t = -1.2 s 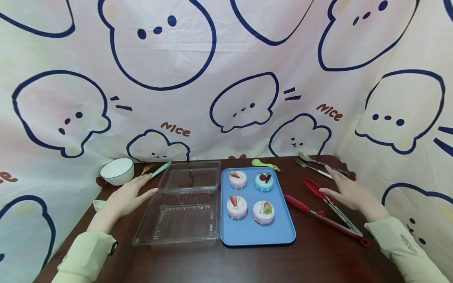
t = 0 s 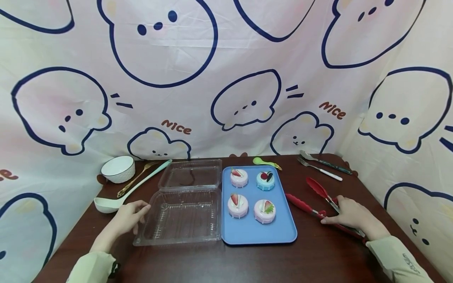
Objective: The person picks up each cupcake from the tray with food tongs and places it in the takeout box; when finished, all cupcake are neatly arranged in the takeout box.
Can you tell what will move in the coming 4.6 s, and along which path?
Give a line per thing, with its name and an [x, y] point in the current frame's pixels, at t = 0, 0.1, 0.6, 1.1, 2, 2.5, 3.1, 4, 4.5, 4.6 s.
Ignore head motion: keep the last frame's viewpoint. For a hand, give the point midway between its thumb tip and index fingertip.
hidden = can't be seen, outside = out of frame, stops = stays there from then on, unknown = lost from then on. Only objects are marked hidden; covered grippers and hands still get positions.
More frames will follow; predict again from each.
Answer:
red food tongs: [326, 208] [326, 208] [326, 207] [325, 206] [307, 219] [303, 220] [303, 219] [244, 189] [204, 200] [201, 202]
pink cupcake with kiwi topping: [265, 211] [265, 211] [265, 211] [265, 211] [265, 211] [265, 211] [265, 208] [203, 181] [172, 198] [169, 201]
right hand: [325, 211] [326, 212] [327, 214] [324, 211] [307, 224] [302, 224] [302, 223] [244, 193] [207, 206] [204, 209]

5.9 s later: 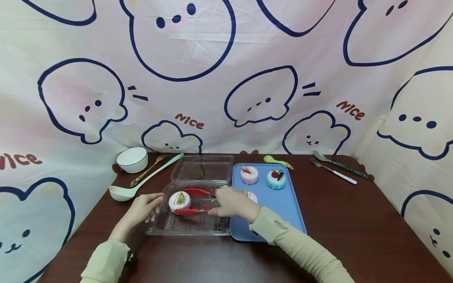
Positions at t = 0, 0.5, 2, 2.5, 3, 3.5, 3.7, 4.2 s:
red food tongs: [206, 202] [205, 202] [282, 211] [282, 211] [283, 208] [266, 202] [251, 204] [229, 209]
pink cupcake with strawberry slice: [251, 197] [251, 197] [251, 197] [248, 204] [247, 198] [226, 193] [210, 201] [189, 213]
right hand: [211, 210] [210, 210] [282, 213] [282, 214] [283, 210] [266, 205] [252, 207] [230, 209]

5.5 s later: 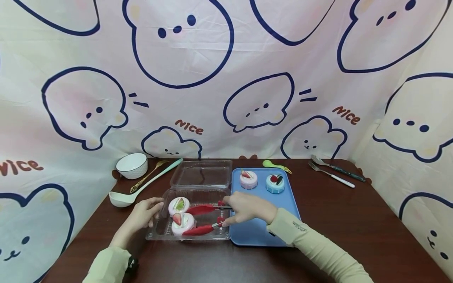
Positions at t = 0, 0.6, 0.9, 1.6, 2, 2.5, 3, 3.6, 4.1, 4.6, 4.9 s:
red food tongs: [217, 216] [213, 217] [214, 216] [214, 216] [215, 216] [219, 209] [264, 193] [305, 189] [302, 192] stops
right hand: [218, 216] [215, 218] [215, 218] [215, 218] [216, 216] [220, 208] [265, 194] [306, 193] [303, 196] stops

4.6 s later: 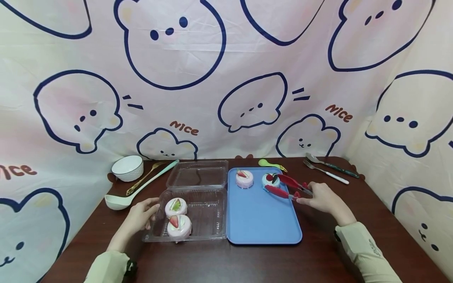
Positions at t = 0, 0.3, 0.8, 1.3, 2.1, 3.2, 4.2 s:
red food tongs: [297, 191] [297, 192] [296, 189] [275, 186] [232, 199] [227, 202] [225, 203]
blue cupcake with cherry: [270, 182] [271, 182] [266, 177] [241, 175] [198, 197] [196, 205] [197, 207]
right hand: [297, 194] [298, 194] [296, 192] [276, 191] [233, 201] [228, 205] [226, 206]

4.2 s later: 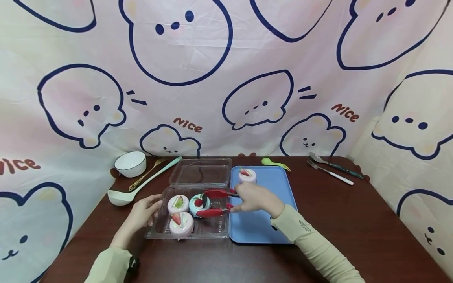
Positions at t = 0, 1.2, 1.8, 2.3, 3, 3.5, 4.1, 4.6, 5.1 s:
red food tongs: [228, 202] [229, 200] [261, 180] [272, 183] [271, 186] [272, 187] [273, 188] [269, 186] [254, 202]
pink cupcake with strawberry slice: [247, 176] [247, 176] [247, 176] [247, 176] [247, 176] [248, 178] [248, 178] [238, 174] [217, 195]
right hand: [229, 205] [229, 201] [262, 182] [272, 187] [271, 192] [271, 192] [273, 192] [270, 190] [255, 208]

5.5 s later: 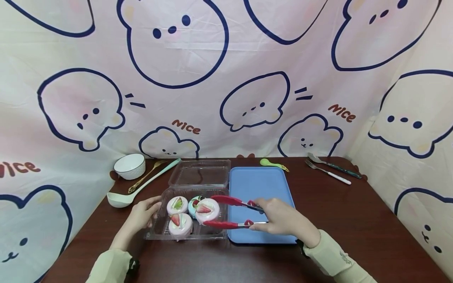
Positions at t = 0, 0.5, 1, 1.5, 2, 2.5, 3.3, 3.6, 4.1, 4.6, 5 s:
red food tongs: [245, 215] [242, 219] [240, 218] [235, 215] [233, 215] [233, 215] [236, 214] [245, 209] [281, 200] [312, 197] [327, 196]
pink cupcake with strawberry slice: [207, 211] [204, 217] [204, 220] [202, 221] [201, 221] [204, 225] stops
right hand: [246, 217] [243, 220] [241, 219] [238, 218] [236, 218] [236, 217] [238, 215] [246, 212] [282, 201] [313, 199] [328, 198]

